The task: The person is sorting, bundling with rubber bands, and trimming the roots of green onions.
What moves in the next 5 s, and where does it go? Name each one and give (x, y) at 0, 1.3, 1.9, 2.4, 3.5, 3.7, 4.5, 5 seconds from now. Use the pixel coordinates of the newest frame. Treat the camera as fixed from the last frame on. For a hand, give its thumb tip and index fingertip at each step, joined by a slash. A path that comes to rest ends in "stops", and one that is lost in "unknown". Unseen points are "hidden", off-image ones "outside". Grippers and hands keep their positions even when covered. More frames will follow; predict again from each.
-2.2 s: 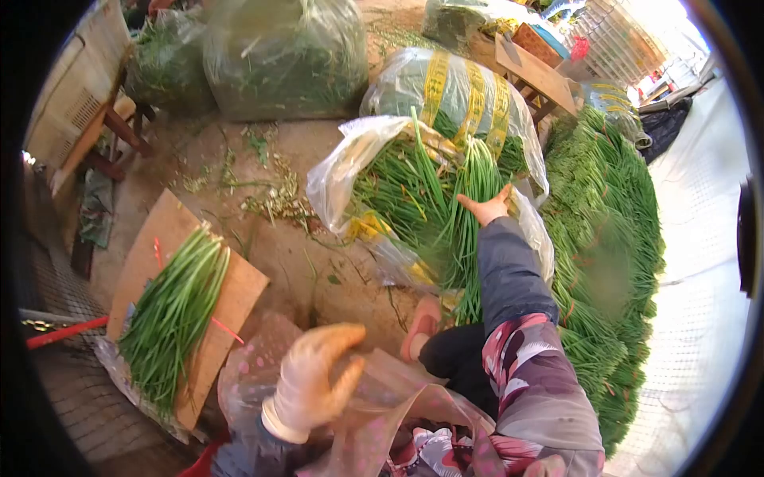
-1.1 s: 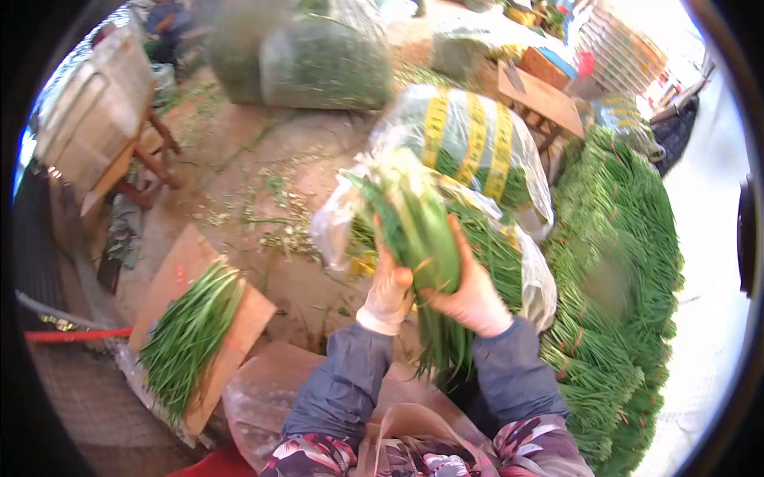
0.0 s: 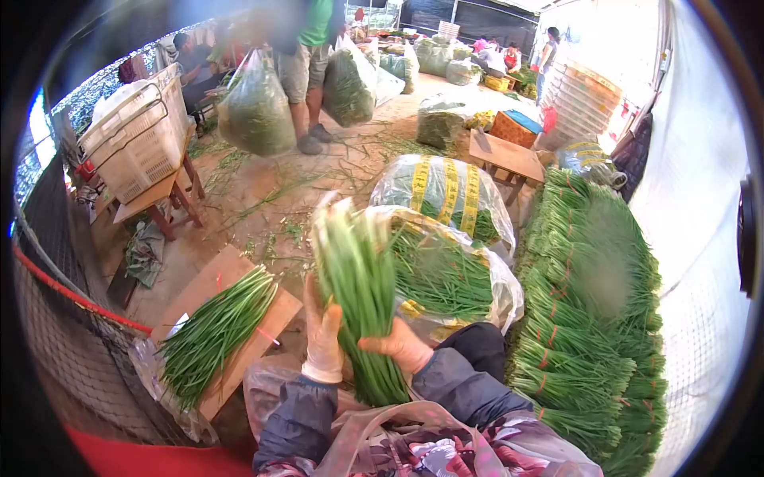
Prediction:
bunch of green onions: (362, 298) (269, 363) (302, 371) (301, 400) (297, 415) (297, 414) (297, 412) (301, 407)
thin yellow strand: hidden hidden (278, 345) (308, 381) (329, 398) (328, 394) (330, 395) (315, 387)
left hand: (338, 310)/(312, 273) (274, 434)/(275, 417) (280, 430)/(270, 408) (260, 433)/(252, 407) (258, 441)/(260, 408) (277, 445)/(252, 404) (275, 442)/(255, 413) (282, 445)/(257, 419)
right hand: (360, 339)/(356, 310) (461, 209)/(453, 205) (337, 328)/(328, 316) (364, 311)/(364, 314) (354, 349)/(335, 335) (331, 368)/(327, 364) (319, 323)/(316, 328) (345, 337)/(339, 334)

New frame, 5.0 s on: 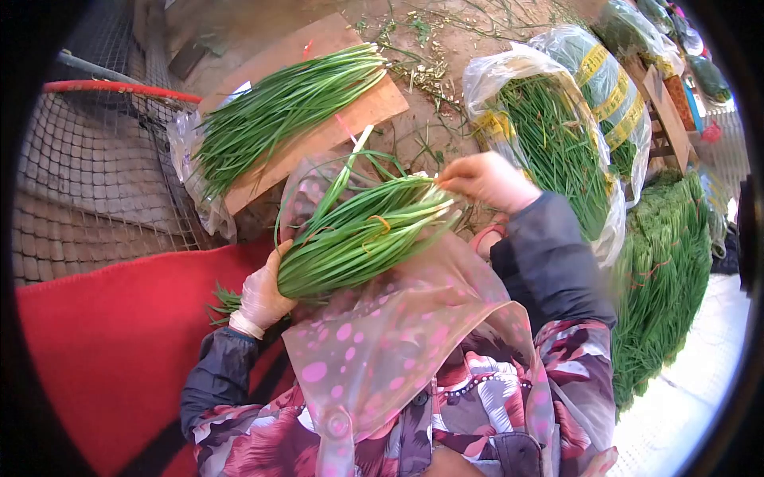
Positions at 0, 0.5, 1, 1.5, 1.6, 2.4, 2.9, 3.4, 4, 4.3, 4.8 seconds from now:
bunch of green onions: (350, 244) (343, 242) (348, 246) (354, 249) (354, 251) (366, 245) (356, 220) (350, 222) (347, 227) (354, 221) (360, 230)
thin yellow strand: (380, 225) (381, 215) (571, 127) hidden hidden hidden hidden hidden hidden hidden hidden
left hand: (303, 286)/(286, 242) (303, 290)/(280, 239) (311, 291)/(271, 239) (304, 288)/(279, 248) (301, 289)/(277, 253) (327, 321)/(332, 293) (318, 314)/(326, 291) (314, 315)/(326, 291) (317, 322)/(334, 295) (313, 319)/(331, 287) (327, 316)/(334, 281)
right hand: (455, 182)/(447, 174) (407, 208)/(416, 197) (586, 111)/(555, 129) (425, 143)/(429, 139) (457, 145)/(464, 137) (512, 117)/(503, 130) (478, 133)/(468, 120) (421, 135)/(406, 137) (429, 159)/(422, 154) (422, 141)/(420, 140) (441, 111)/(442, 107)

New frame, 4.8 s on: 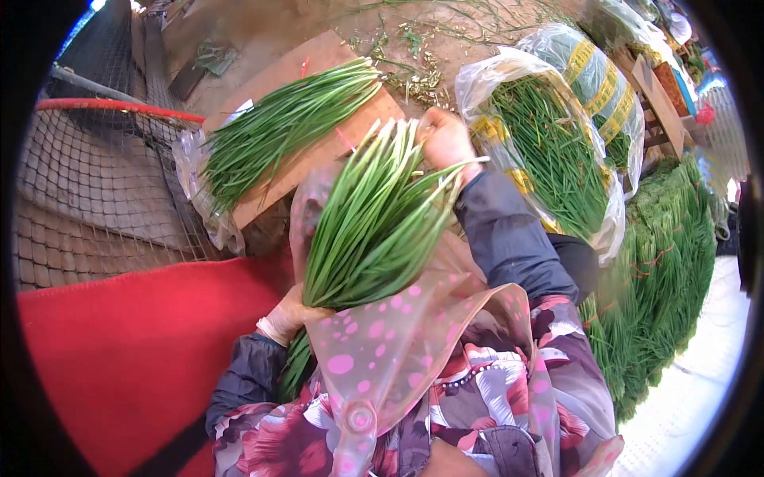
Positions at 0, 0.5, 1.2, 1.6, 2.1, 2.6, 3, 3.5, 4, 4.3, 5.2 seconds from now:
bunch of green onions: (364, 233) (314, 210) (329, 207) (343, 195) (354, 201) (361, 193) (337, 180) (414, 168) (415, 183) (415, 203) (370, 192)
left hand: (335, 316)/(341, 283) (301, 313)/(316, 279) (317, 313)/(330, 279) (327, 309)/(338, 274) (375, 267)/(380, 228) (377, 262)/(385, 225) (374, 267)/(383, 232) (378, 275)/(389, 244) (376, 287)/(389, 261) (372, 290)/(381, 245) (345, 290)/(343, 265)
right hand: (436, 115)/(437, 112) (516, 140)/(514, 131) (408, 154)/(400, 153) (413, 172)/(406, 179) (490, 153)/(478, 129) (435, 159)/(427, 169) (454, 233)/(427, 225) (448, 179)/(408, 159) (540, 95)/(508, 85) (577, 99)/(559, 88) (527, 122)/(516, 123)

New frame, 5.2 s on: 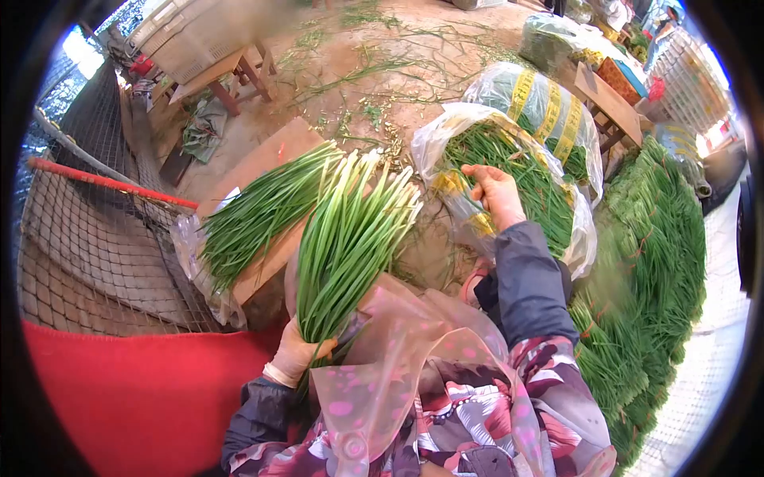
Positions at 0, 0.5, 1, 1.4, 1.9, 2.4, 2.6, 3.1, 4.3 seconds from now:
bunch of green onions: (344, 256) (336, 249) (344, 255) (349, 258) (332, 257) (319, 263) (313, 260) (430, 206) (416, 276)
left hand: (335, 339)/(331, 320) (331, 327)/(323, 306) (331, 339)/(329, 325) (330, 338)/(326, 316) (334, 344)/(333, 336) (318, 358)/(321, 356) (318, 356)/(321, 351) (422, 290)/(417, 247) (383, 227)/(391, 210)
right hand: (460, 170)/(453, 173) (394, 328)/(387, 326) (426, 152)/(413, 157) (403, 193)/(401, 190) (391, 209)/(384, 208) (411, 197)/(406, 189) (415, 226)/(416, 229) (487, 212)/(414, 171) (430, 271)/(423, 235)

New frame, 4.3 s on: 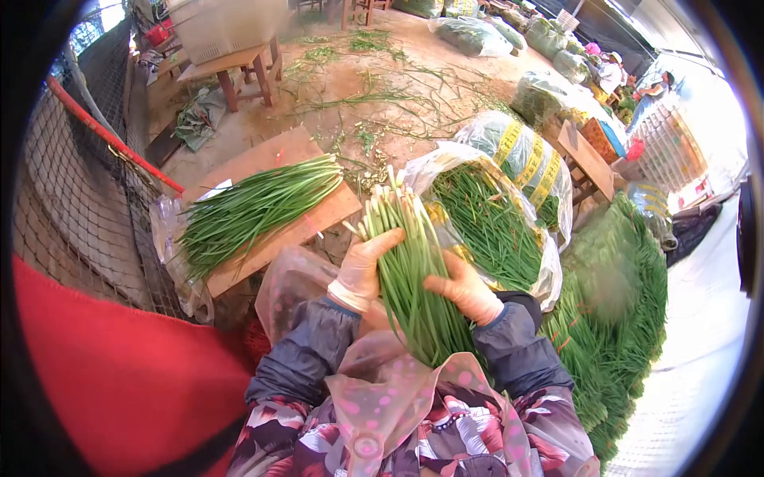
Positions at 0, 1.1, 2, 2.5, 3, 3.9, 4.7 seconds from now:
bunch of green onions: (415, 280) (377, 253) (414, 162) (441, 197) (423, 178) (233, 123) (268, 199)
left hand: (394, 231)/(401, 219) (348, 199)/(360, 175) (391, 98)/(383, 77) (479, 308)/(494, 300) (407, 261)/(390, 221) (340, 174)/(307, 158) (278, 205)/(271, 157)
right hand: (431, 275)/(422, 247) (329, 143)/(320, 152) (490, 270)/(456, 284) (488, 224)/(433, 223) (421, 224)/(401, 210) (275, 160)/(258, 138) (304, 171)/(293, 159)

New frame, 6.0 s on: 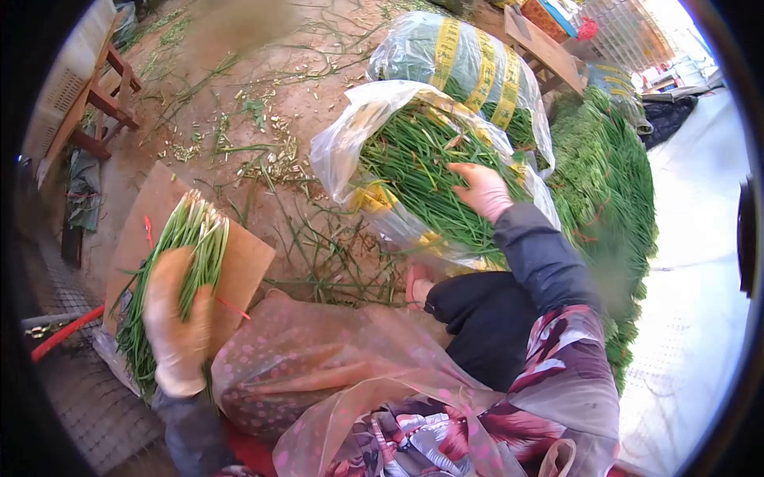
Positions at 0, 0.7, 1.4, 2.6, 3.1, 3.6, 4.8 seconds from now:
bunch of green onions: hidden (405, 178) (425, 212) (649, 154) (445, 322) (387, 212) (353, 416)
left hand: (235, 276)/(230, 244) (328, 160)/(328, 141) (363, 218)/(368, 206) (371, 187)/(344, 166) (367, 277)/(415, 231) (404, 309)/(396, 270) (386, 450)/(382, 416)
right hand: (442, 190)/(434, 168) (413, 180)/(403, 137) (451, 223)/(432, 155) (738, 180)/(728, 142) (506, 366)/(480, 306) (389, 344)/(361, 244) (421, 420)/(380, 397)

